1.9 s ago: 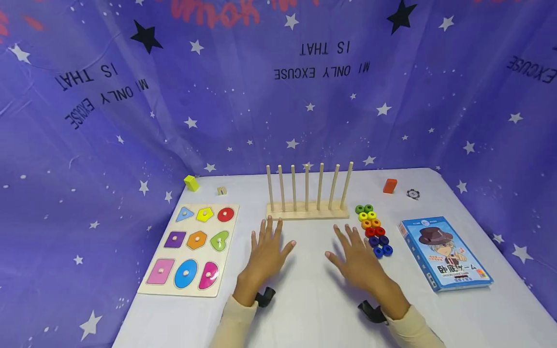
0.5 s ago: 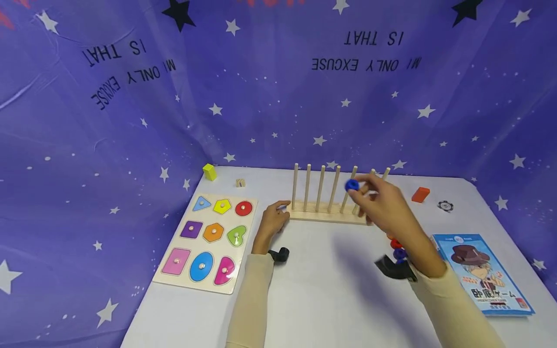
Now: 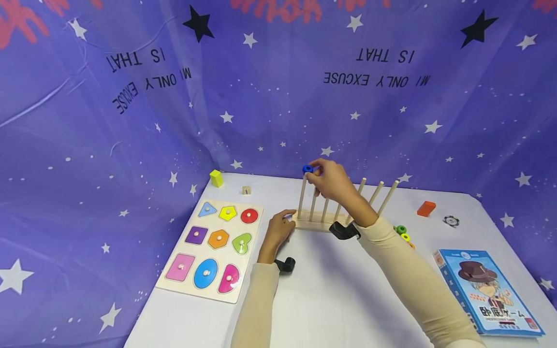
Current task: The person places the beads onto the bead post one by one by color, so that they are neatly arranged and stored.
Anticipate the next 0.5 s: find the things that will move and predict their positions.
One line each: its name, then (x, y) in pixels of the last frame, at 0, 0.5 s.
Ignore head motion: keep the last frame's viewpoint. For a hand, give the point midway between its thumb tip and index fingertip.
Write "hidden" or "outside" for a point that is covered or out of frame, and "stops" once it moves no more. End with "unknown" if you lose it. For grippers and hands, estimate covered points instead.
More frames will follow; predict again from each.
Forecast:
blue ring bead: (307, 169) (299, 215)
right hand: (305, 171) (338, 174)

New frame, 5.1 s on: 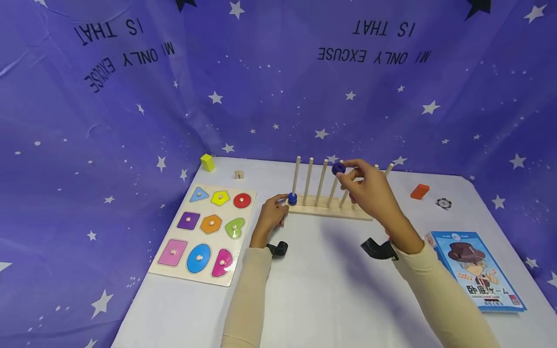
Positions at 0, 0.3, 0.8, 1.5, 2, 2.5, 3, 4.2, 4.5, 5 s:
purple ring bead: (339, 168) (317, 155) (311, 163) (304, 203) stops
purple ring bead: (397, 249) (397, 249) (397, 249) (397, 249) (398, 248) (398, 239) (346, 172) (305, 199) stops
right hand: (339, 171) (316, 157) (312, 158) (415, 225) (401, 249) (398, 238) (344, 173) (332, 150) (404, 181) (410, 239)

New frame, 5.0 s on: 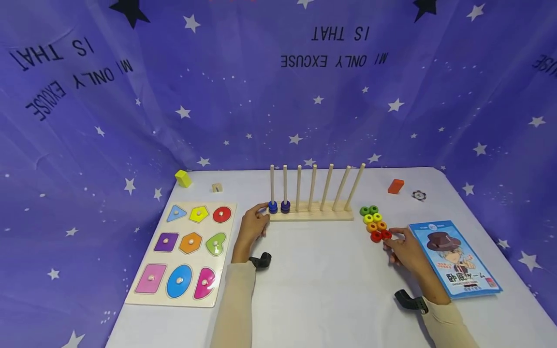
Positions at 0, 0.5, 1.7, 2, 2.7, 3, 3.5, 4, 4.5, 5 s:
red ring bead: (386, 235) (392, 229) (303, 163) (296, 209) stops
red ring bead: (376, 236) (376, 236) (376, 236) (376, 236) (376, 236) (376, 236) (375, 238) (353, 197) (305, 162) (299, 174)
right hand: (389, 235) (392, 228) (298, 165) (305, 161) (389, 221) (380, 236) (375, 240) (351, 199) (300, 165) (297, 167)

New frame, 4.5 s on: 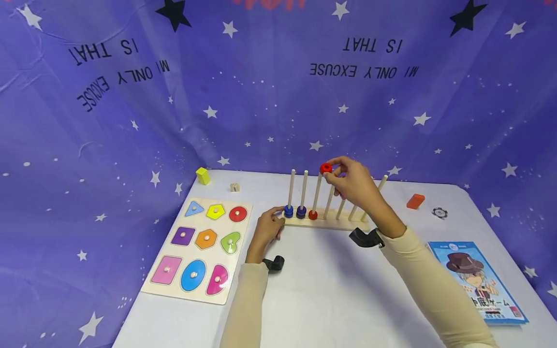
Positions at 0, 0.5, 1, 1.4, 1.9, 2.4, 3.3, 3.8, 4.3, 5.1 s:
red ring bead: (326, 168) (319, 179) (314, 211) stops
orange ring bead: (400, 239) (400, 239) (400, 239) (400, 239) (399, 239) (408, 219) (339, 169) (326, 216) stops
right hand: (325, 170) (321, 171) (391, 185) (411, 231) (400, 239) (410, 219) (334, 170) (344, 169) (404, 202) (391, 241)

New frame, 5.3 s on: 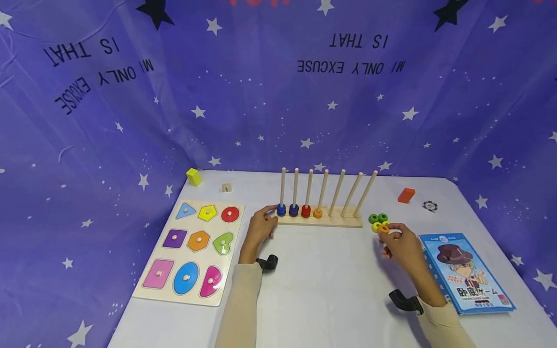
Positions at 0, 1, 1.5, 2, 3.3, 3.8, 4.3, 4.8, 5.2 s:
orange ring bead: (383, 229) (330, 167) (319, 209) stops
yellow ring bead: (386, 224) (386, 224) (386, 224) (386, 224) (395, 204) (358, 167) (343, 172) (330, 214) (330, 214)
right hand: (383, 229) (327, 168) (336, 163) (393, 194) (395, 204) (357, 168) (344, 167) (380, 177) (385, 218)

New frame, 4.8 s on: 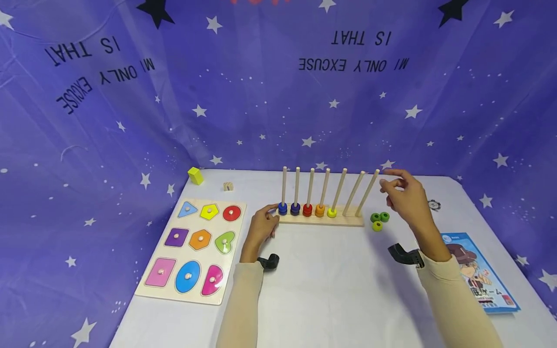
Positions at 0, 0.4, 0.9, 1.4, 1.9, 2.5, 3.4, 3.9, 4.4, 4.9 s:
yellow ring bead: (377, 226) (377, 226) (381, 227) (393, 209) (362, 169) (346, 167) (333, 210) stops
green ring bead: (384, 217) (384, 217) (384, 217) (384, 217) (384, 217) (384, 217) (384, 217) (385, 219) (389, 223) (386, 171)
right hand: (382, 177) (387, 218) (381, 229) (393, 210) (362, 171) (346, 169) (390, 199) (383, 219) (390, 223) (383, 171)

